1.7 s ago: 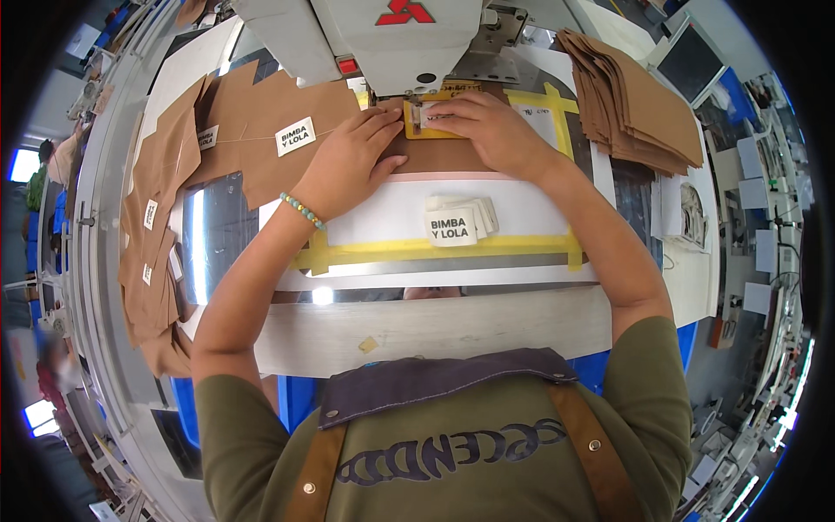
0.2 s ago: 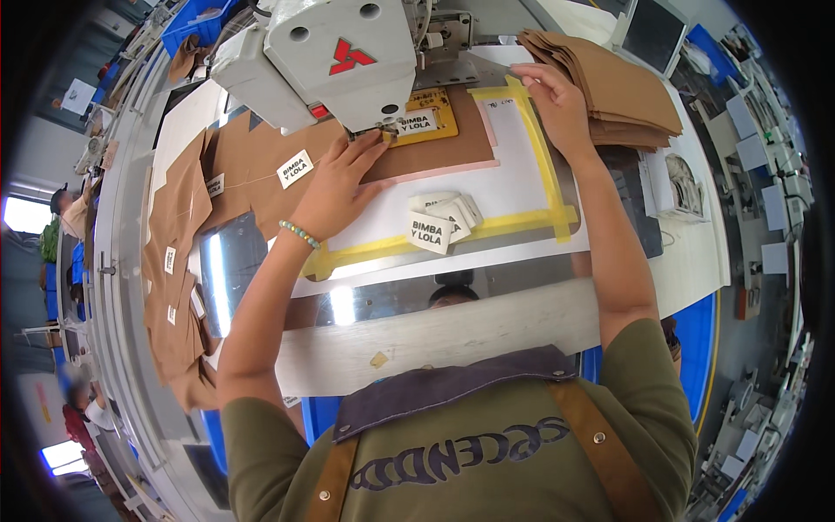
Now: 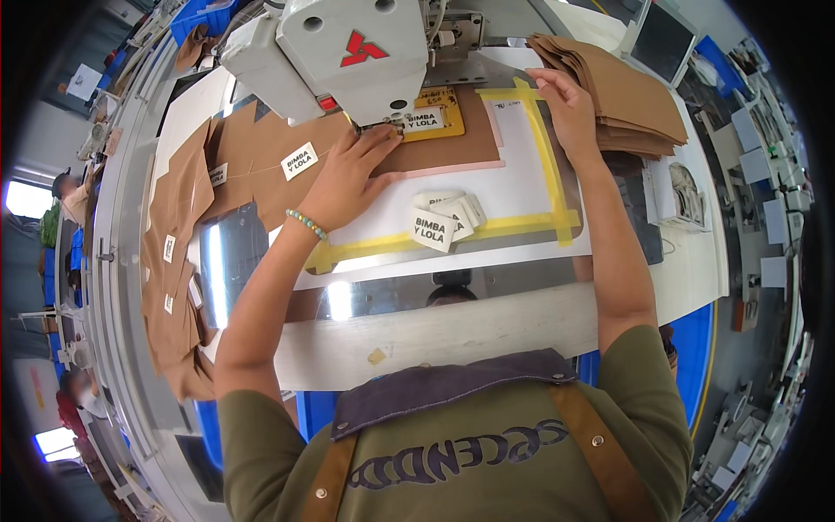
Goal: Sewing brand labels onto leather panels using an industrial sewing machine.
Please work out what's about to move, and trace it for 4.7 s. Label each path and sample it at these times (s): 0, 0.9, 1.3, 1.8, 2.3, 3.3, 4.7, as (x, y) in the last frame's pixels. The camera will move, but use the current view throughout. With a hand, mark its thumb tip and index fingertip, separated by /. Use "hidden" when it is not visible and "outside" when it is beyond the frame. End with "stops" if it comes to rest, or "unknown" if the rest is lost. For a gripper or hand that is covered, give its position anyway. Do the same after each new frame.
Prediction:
brown leather panel: (424, 144) (406, 166) (405, 162) (402, 146) (399, 148) (409, 153) (396, 173)
brown leather panel: (296, 162) (296, 162) (296, 162) (296, 162) (296, 162) (285, 180) (270, 203)
left hand: (394, 176)/(395, 136) (402, 177)/(404, 149) (398, 173)/(406, 145) (385, 163)/(386, 130) (350, 174)/(349, 137) (294, 213)/(291, 205) (349, 222)/(355, 216)
right hand: (538, 82)/(528, 74) (536, 86)/(525, 79) (536, 87)/(525, 81) (515, 103)/(505, 95) (468, 162)/(466, 140) (510, 188)/(504, 161) (492, 182)/(482, 172)

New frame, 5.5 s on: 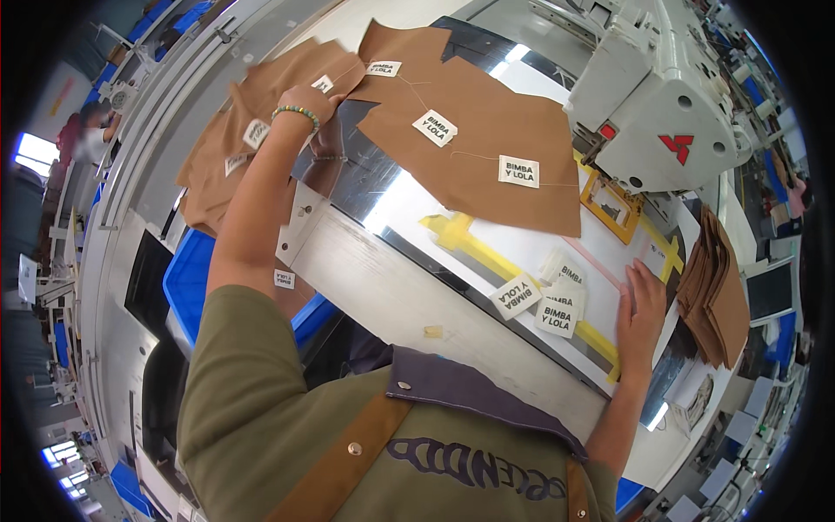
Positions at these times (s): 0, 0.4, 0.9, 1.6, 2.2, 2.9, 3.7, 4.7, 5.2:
brown leather panel: (515, 167) (515, 167) (512, 164) (474, 119) (496, 123) stops
brown leather panel: (431, 124) (431, 124) (423, 114) (415, 58) (410, 65) stops
brown leather panel: (320, 78) (239, 147) (237, 160) stops
brown leather panel: (256, 133) (245, 220) (242, 224) hidden hidden hidden hidden hidden hidden
brown leather panel: hidden hidden hidden hidden (730, 299) (717, 272) (611, 241) (592, 230) (588, 226)
left hand: (342, 105)/(315, 106) (261, 128)/(239, 144) (481, 169)/(483, 119) (403, 68)/(392, 42) (491, 161)/(516, 123) (570, 269)/(611, 263) (557, 229)/(566, 226) (509, 232)/(550, 199) (503, 230)/(538, 206)
right hand: (627, 290)/(631, 269) (624, 289)/(630, 266) (623, 289)/(628, 266) (669, 303)/(675, 286) (713, 314)/(723, 304) (690, 280)/(691, 272) (630, 300)/(636, 285) (621, 309)/(649, 272) (604, 309)/(630, 270)

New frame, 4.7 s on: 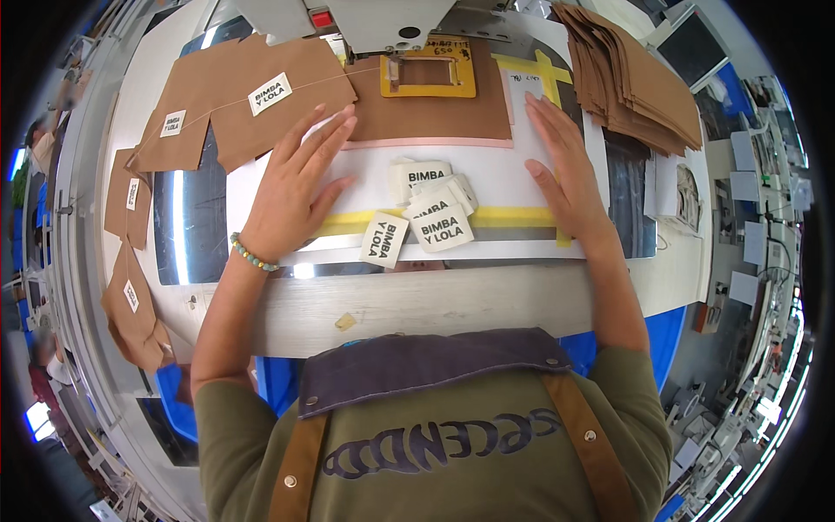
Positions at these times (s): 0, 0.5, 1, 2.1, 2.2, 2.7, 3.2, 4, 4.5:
white BIMBA Y LOLA label: (384, 240) (384, 240) (384, 240) (387, 239) (386, 238) (387, 238) (408, 237) (418, 254) (418, 254)
white BIMBA Y LOLA label: (442, 230) (442, 230) (442, 230) (448, 212) (471, 181) (448, 78) (421, 77) (422, 78) (416, 75)
left hand: (345, 180)/(353, 121) (339, 183)/(350, 136) (335, 179)/(352, 132) (377, 250)/(381, 218) (377, 245)/(380, 215) (374, 243)/(376, 223) (381, 257)/(394, 230) (401, 123)/(404, 85) (416, 480)/(454, 462)
right hand: (520, 166)/(526, 107) (503, 178)/(503, 119) (503, 184)/(500, 130) (465, 209)/(470, 198) (483, 179)/(488, 172) (463, 71)/(460, 69) (428, 65)/(422, 60) (460, 91)/(435, 81) (450, 90)/(412, 83)

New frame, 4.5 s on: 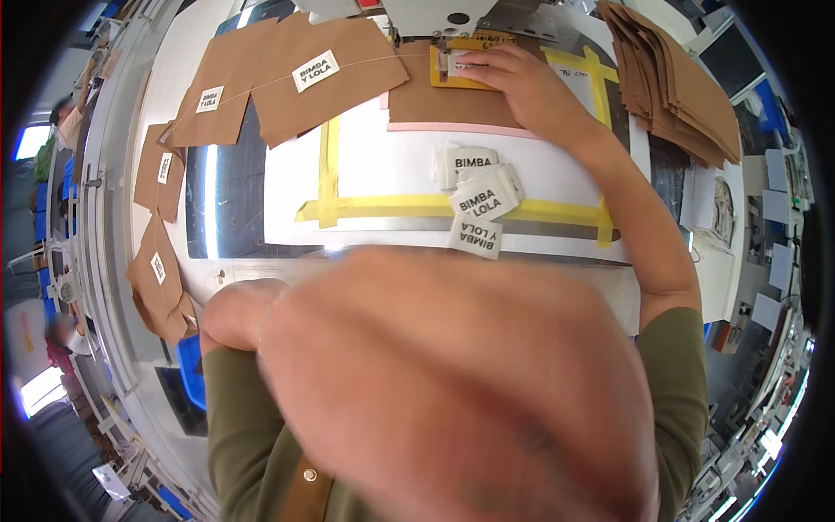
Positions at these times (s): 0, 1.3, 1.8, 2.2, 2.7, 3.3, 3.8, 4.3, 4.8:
brown leather panel: (459, 99) (455, 76) (453, 86) (451, 96) (449, 97) (449, 80) (442, 76) (453, 83) (465, 99)
white BIMBA Y LOLA label: (467, 64) (466, 47) (455, 55) (440, 64) (437, 65) (442, 49) (450, 47) (450, 47) (463, 80)
left hand: (462, 479)/(505, 463) outside (410, 366)/(500, 327) (432, 110)/(436, 71) (433, 109)/(442, 72) (428, 93)/(435, 59) (358, 98)/(373, 63) (365, 101)/(383, 72) (380, 118)/(394, 100)
right hand: (500, 82)/(462, 71) (498, 70)/(467, 55) (527, 90)/(504, 65) (591, 94)/(578, 76) (589, 89)/(578, 77) (592, 87)/(582, 76) (531, 103)/(527, 86) (528, 117)/(527, 93) (535, 138)/(544, 114)

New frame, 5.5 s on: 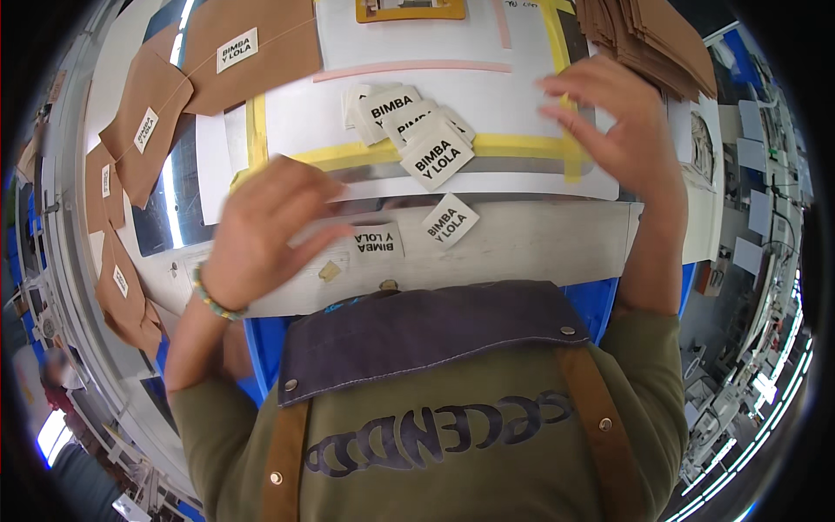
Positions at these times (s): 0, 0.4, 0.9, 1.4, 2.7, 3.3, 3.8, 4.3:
white BIMBA Y LOLA label: (376, 239) (388, 197) (408, 135) hidden hidden hidden hidden hidden
white BIMBA Y LOLA label: (450, 221) (440, 235) (424, 173) (416, 168) (380, 112) (399, 150) (396, 141) (396, 141)
left hand: (326, 222)/(329, 182) (372, 274)/(396, 247) (378, 152)/(415, 92) (423, 199)/(433, 89) (351, 103)/(358, 87) (398, 160)/(420, 103) (381, 128)/(398, 73) (372, 133)/(389, 95)
right hand: (549, 105)/(546, 83) (464, 241)/(460, 234) (461, 146)/(471, 127) (443, 192)/(452, 164) (577, 76)/(575, 72) (652, 35)/(658, 24) (654, 33)/(656, 17) (660, 38)/(651, 11)

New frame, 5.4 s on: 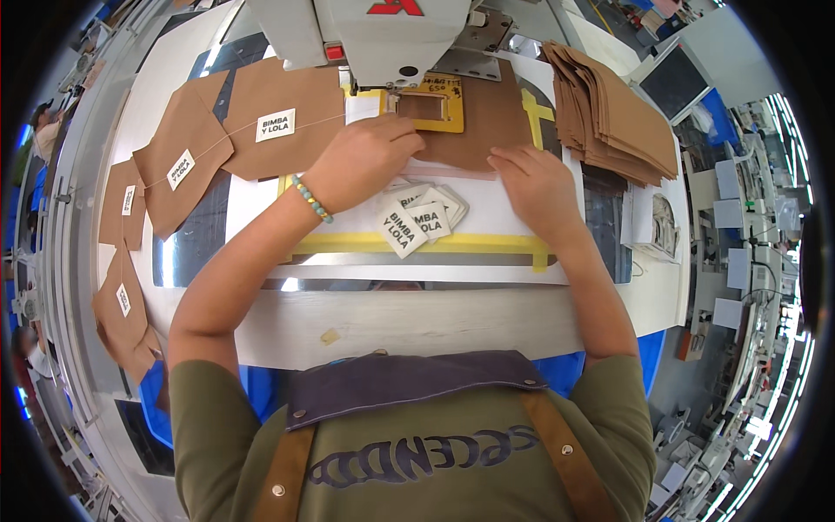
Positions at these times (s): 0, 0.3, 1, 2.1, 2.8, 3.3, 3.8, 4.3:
brown leather panel: (467, 133) (415, 138) (417, 143) stops
white BIMBA Y LOLA label: (432, 221) (432, 221) (432, 221) (432, 221) (441, 155) (419, 111) stops
left hand: (400, 159)/(411, 150) (338, 164)/(353, 150) (346, 207)/(353, 155) (334, 199)/(348, 164) (379, 222)/(383, 183) (389, 170)/(401, 131) (388, 152)/(402, 117) (369, 150)/(379, 112)
right hand: (501, 176)/(491, 160) (480, 185)/(472, 155) (489, 207)/(488, 154) (488, 207)/(483, 169) (452, 159)/(448, 152) (430, 100)/(427, 95) (459, 131)/(445, 121) (440, 130)/(416, 118)

